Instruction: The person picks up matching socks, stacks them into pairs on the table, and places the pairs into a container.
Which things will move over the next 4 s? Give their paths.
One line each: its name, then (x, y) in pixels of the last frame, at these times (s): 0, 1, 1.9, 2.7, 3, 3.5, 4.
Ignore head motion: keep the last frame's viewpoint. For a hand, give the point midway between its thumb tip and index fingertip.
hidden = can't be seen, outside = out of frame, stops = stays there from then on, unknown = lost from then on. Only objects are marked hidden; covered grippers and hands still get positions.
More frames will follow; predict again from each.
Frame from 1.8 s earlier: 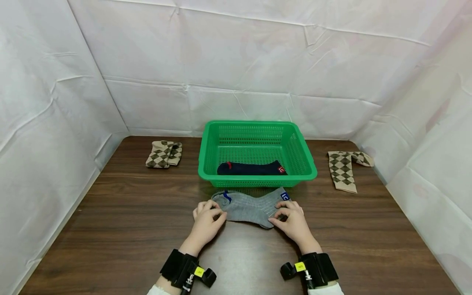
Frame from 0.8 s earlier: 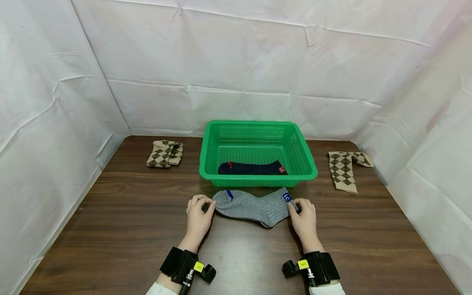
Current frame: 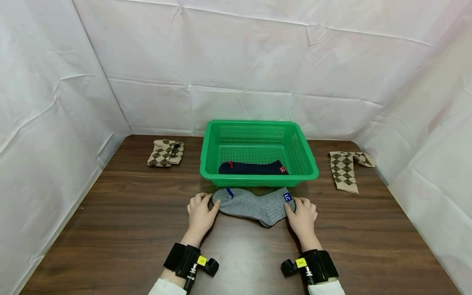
pair of gray socks with blue logos: (254, 206) (254, 210) (254, 209) (252, 210) (254, 211) (256, 214) (250, 219)
right hand: (289, 203) (286, 198) (287, 198) (287, 200) (286, 200) (286, 202) (279, 206)

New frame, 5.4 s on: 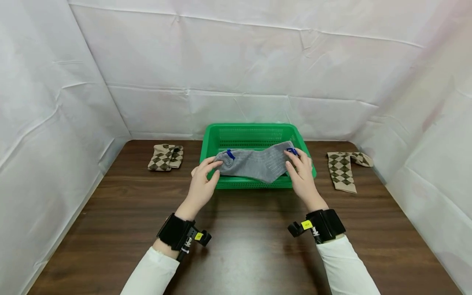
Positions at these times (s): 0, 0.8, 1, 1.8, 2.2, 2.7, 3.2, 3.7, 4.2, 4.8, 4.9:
left hand: (220, 167) (223, 168) (223, 171) (226, 173) (228, 170) (227, 165) (216, 166) (212, 187) (206, 200) (208, 208) (209, 209)
right hand: (286, 157) (274, 158) (274, 159) (278, 167) (274, 168) (277, 160) (289, 164) (291, 187) (290, 207) (290, 214) (289, 215)

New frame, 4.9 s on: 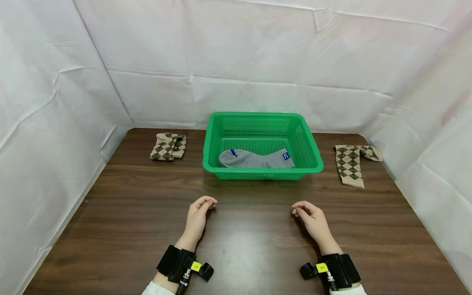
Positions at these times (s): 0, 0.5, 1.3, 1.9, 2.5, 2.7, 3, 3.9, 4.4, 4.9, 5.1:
beige and brown argyle sock: (350, 157) (350, 157) (350, 157) (349, 156) (343, 171) (336, 173) (323, 181) (285, 196) (272, 196) stops
left hand: (213, 202) (215, 203) (215, 204) (215, 204) (215, 204) (215, 204) (215, 204) (215, 204) (216, 204) (232, 216) (230, 212)
right hand: (295, 210) (295, 209) (336, 179) (338, 181) (317, 190) (309, 197) (291, 208) (244, 219) (245, 213) (288, 203) (285, 206)

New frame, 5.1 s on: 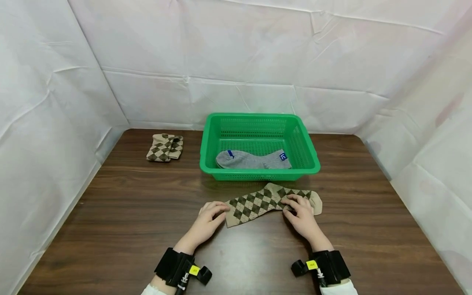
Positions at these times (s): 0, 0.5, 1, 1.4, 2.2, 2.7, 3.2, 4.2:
beige and brown argyle sock: (269, 197) (263, 199) (256, 200) (263, 200) (252, 200) (254, 200) (250, 199) (237, 210)
left hand: (227, 213) (223, 210) (216, 209) (216, 207) (213, 206) (216, 207) (223, 214) (232, 221)
right hand: (282, 207) (275, 211) (271, 212) (290, 205) (289, 205) (294, 204) (282, 206) (248, 220)

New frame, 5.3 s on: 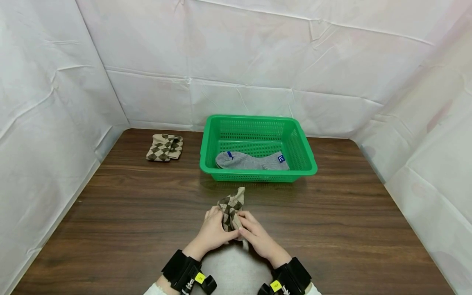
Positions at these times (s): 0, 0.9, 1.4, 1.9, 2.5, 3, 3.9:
beige and brown argyle sock: (232, 211) (235, 213) (243, 216) (246, 199) (250, 202) (249, 203) (250, 210)
left hand: (236, 223) (237, 217) (231, 210) (224, 206) (220, 204) (215, 203) (211, 202)
right hand: (233, 224) (236, 219) (243, 216) (258, 210) (275, 220) (288, 209) (293, 203)

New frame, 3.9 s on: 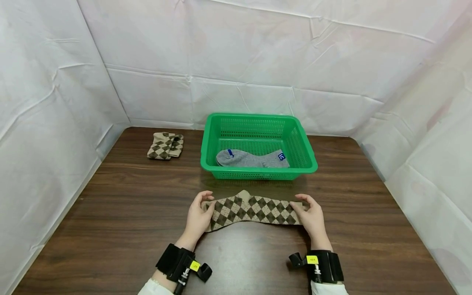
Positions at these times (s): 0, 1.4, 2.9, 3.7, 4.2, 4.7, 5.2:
beige and brown argyle sock: (250, 208) (257, 209) (258, 209) (258, 206) (259, 202) stops
left hand: (212, 199) (214, 217) (226, 226) (221, 219) (215, 211) (218, 208) (216, 202)
right hand: (293, 201) (306, 201) (291, 214) (305, 209) (302, 207) (301, 206) (306, 199)

